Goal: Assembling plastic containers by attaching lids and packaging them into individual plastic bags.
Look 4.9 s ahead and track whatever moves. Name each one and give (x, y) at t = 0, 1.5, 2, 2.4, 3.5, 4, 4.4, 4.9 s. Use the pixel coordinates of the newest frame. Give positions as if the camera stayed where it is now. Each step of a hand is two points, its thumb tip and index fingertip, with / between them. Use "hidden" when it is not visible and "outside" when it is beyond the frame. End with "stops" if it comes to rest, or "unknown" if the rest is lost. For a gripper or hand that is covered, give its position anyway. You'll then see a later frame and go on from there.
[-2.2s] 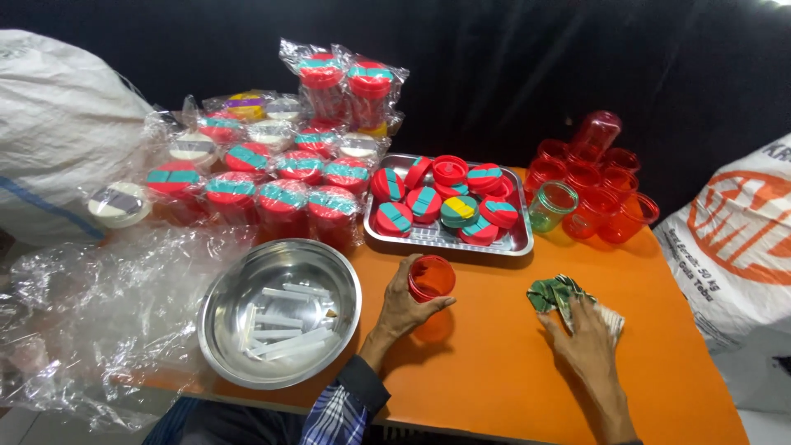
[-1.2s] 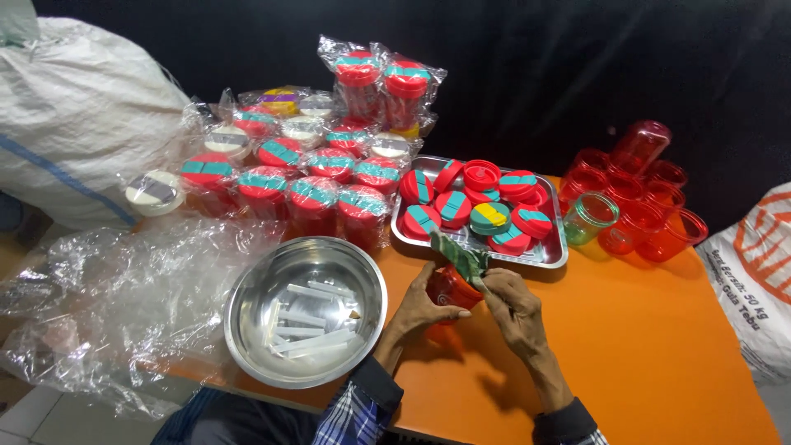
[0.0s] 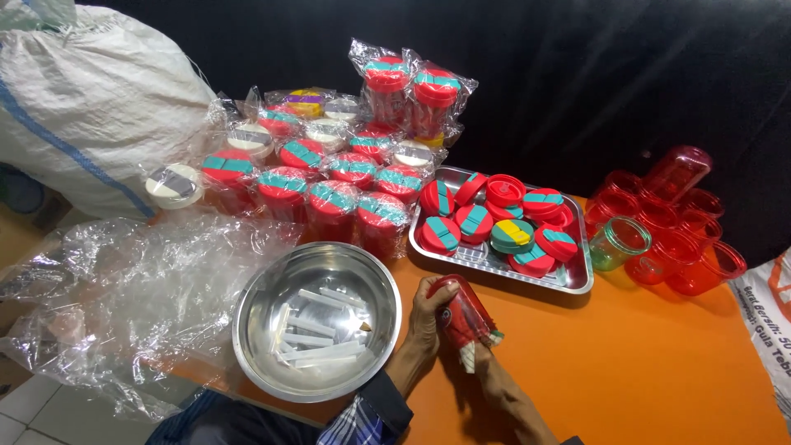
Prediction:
translucent red plastic cup: (460, 311) (462, 308) (443, 296) (460, 303) (464, 314) (464, 308) (467, 307) (460, 306)
green and white patterned cloth: (476, 340) (477, 333) (455, 315) (467, 316) (464, 326) (462, 325) (471, 326) (458, 332)
left hand: (457, 285)/(448, 281) (442, 276)/(446, 286) (418, 270)/(427, 279) (432, 277)/(443, 280) (450, 281)/(454, 275) (457, 280)/(452, 281) (447, 278)/(451, 282) (440, 276)/(455, 283)
right hand: (446, 362)/(440, 320) (434, 351)/(445, 303) (456, 336)/(453, 331) (426, 356)/(449, 301) (438, 346)/(439, 289) (434, 353)/(442, 297) (427, 357)/(441, 307) (460, 363)/(435, 350)

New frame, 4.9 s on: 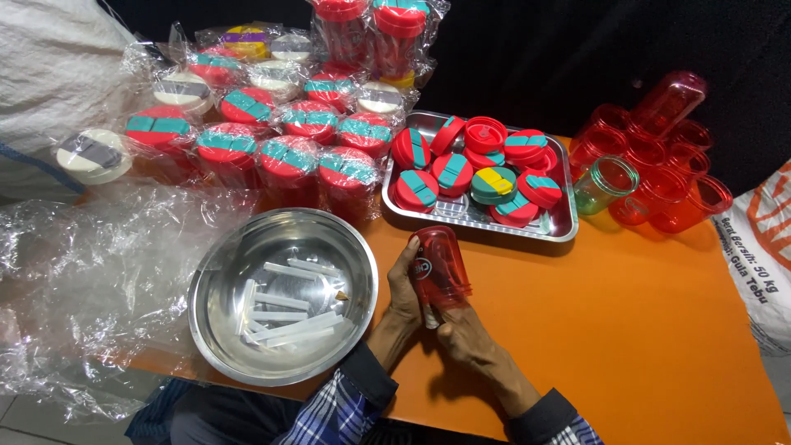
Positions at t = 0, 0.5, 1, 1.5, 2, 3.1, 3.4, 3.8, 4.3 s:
translucent red plastic cup: (439, 268) (447, 262) (435, 256) (454, 274) (454, 300) (463, 256) (462, 266) (468, 282) (463, 299)
green and white patterned cloth: (439, 294) (445, 275) (520, 275) (478, 264) (483, 266) (460, 271) (494, 265) (495, 261) (491, 276)
left hand: (416, 238)/(433, 244) (424, 232)/(445, 240) (408, 232)/(423, 232) (457, 250)/(463, 257) (471, 269)/(481, 266) (454, 250)/(465, 241) (444, 248)/(456, 247) (476, 274)/(479, 267) (474, 274)/(478, 274)
right hand: (442, 327)/(416, 313) (411, 309)/(417, 271) (556, 271)/(544, 273) (471, 275)/(465, 259) (465, 280)/(471, 265) (452, 296)/(453, 268) (497, 265)/(482, 252) (492, 268)/(498, 242) (481, 278)/(485, 262)

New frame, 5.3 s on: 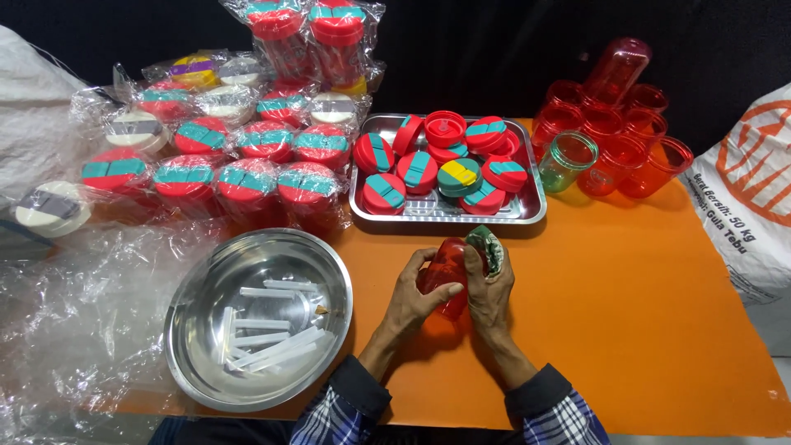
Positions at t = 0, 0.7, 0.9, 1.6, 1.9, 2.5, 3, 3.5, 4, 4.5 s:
translucent red plastic cup: (445, 274) (426, 253) (433, 277) (431, 265) (420, 253) (453, 285) (415, 266) (404, 256) (432, 258) (524, 246)
green and white patterned cloth: (487, 250) (423, 268) (454, 251) (464, 252) (431, 269) (466, 245) (450, 296) (441, 272) (461, 281) (465, 267)
left hand: (462, 290)/(446, 254) (403, 248)/(418, 232) (431, 269)/(437, 242) (426, 257)/(424, 240) (416, 248)/(423, 246) (471, 315)/(452, 252) (418, 263)/(406, 236) (384, 241)/(394, 233) (383, 240)/(432, 237) (449, 279)/(429, 249)
right hand: (460, 250)/(469, 248) (417, 291)/(416, 262) (451, 255)/(459, 223) (456, 254)/(463, 223) (424, 284)/(431, 247) (480, 231)/(448, 229) (438, 275)/(424, 284) (421, 285)/(439, 232) (419, 289)/(449, 237) (507, 257)/(559, 227)

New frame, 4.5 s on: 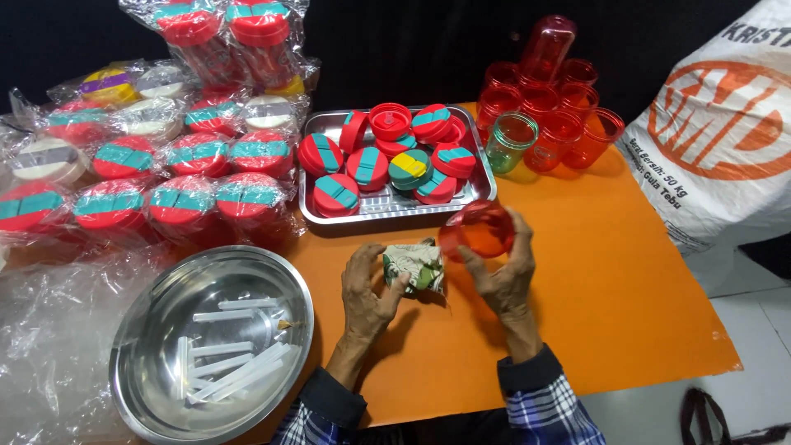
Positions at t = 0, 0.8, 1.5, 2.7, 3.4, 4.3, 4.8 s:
translucent red plastic cup: (477, 234) (538, 228) (531, 225) stops
green and white patterned cloth: (414, 267) (438, 275) (399, 280) (401, 267) (401, 267) (405, 269) (408, 240)
red lid with teal strip: (336, 194) (336, 194) (336, 194) (328, 193) (375, 200) (365, 249) (394, 257)
left hand: (409, 276)/(385, 248) (436, 301)/(424, 260) (383, 261)/(380, 259) (339, 248)/(314, 220) (359, 237)/(324, 225) (395, 259)/(348, 224) (413, 274)/(383, 227)
right hand: (462, 246)/(508, 210) (514, 231)/(568, 208) (417, 266)/(428, 250) (329, 210)/(348, 186) (385, 184)/(374, 190) (415, 275)/(419, 247) (417, 237)/(419, 223)

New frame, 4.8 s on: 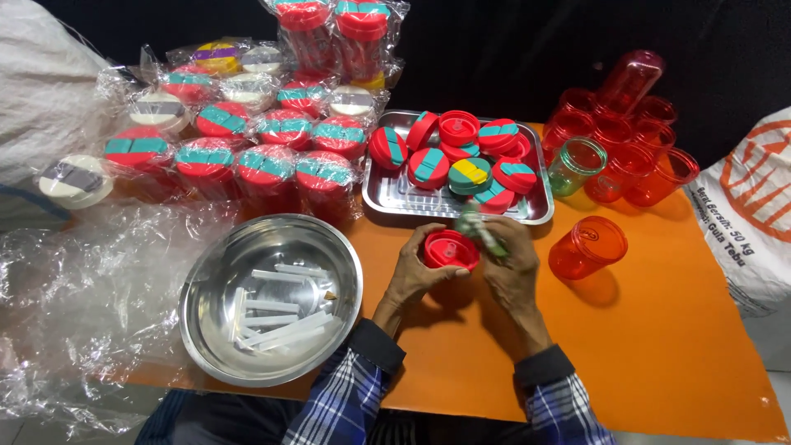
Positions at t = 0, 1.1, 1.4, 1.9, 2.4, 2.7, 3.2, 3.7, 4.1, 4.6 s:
green and white patterned cloth: (482, 232) (450, 242) (432, 245) (445, 231) (437, 224) (467, 203) (460, 202) (461, 208) (430, 237) (431, 247)
red lid with teal strip: (450, 252) (437, 254) (417, 236) (422, 241) (421, 240) (421, 238) (432, 253) (431, 248) (416, 227) (421, 230)
left hand: (464, 272)/(441, 223) (425, 218)/(451, 225) (402, 216)/(426, 221) (398, 223)/(426, 221) (404, 222)/(427, 224) (393, 218)/(417, 217) (423, 224)/(433, 220) (418, 224)/(432, 220) (398, 216)/(421, 217) (408, 219)/(422, 213)
right hand: (475, 238)/(481, 224) (446, 253)/(449, 235) (429, 280)/(437, 271) (450, 265)/(442, 244) (435, 253)/(431, 243) (498, 223)/(495, 217) (446, 238)/(446, 240) (441, 257)/(443, 231) (432, 255)/(422, 256) (425, 245)/(434, 225)

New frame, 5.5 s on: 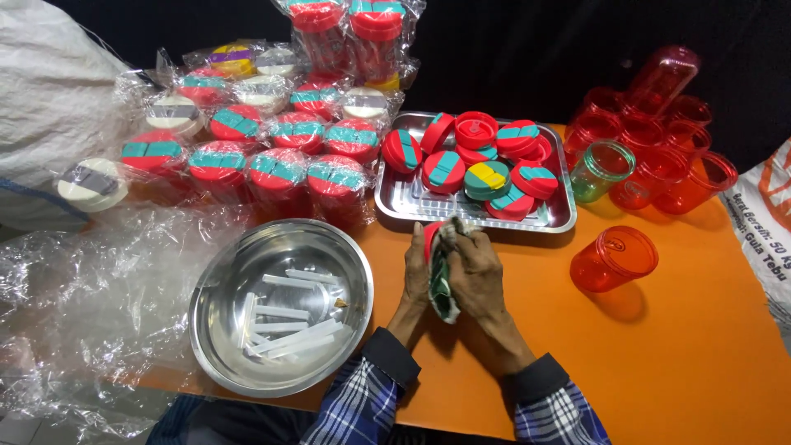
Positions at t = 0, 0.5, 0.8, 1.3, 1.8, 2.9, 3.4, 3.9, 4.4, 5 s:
green and white patterned cloth: (445, 274) (486, 226) (470, 240) (457, 244) (451, 259) (418, 242) (441, 282) (444, 248) (412, 253) (457, 285)
red lid with teal strip: (433, 242) (453, 246) (461, 246) (438, 245) (443, 257) (455, 240) (436, 254) (444, 266) (452, 248) (455, 259)
left hand: (419, 232)/(442, 232) (445, 232)/(456, 226) (448, 240)/(451, 226) (425, 224)/(439, 230) (429, 219)/(468, 229) (412, 275)/(434, 275) (429, 228)/(445, 226) (442, 234)/(460, 239) (427, 237)/(449, 239) (450, 246)/(444, 232)
right hand: (451, 249)/(448, 241) (483, 250)/(486, 236) (482, 237)/(471, 226) (452, 252)/(449, 232) (455, 232)/(453, 215) (417, 283)/(408, 242) (463, 248)/(450, 233) (457, 239)/(450, 222) (416, 304)/(415, 253) (469, 257)/(445, 261)

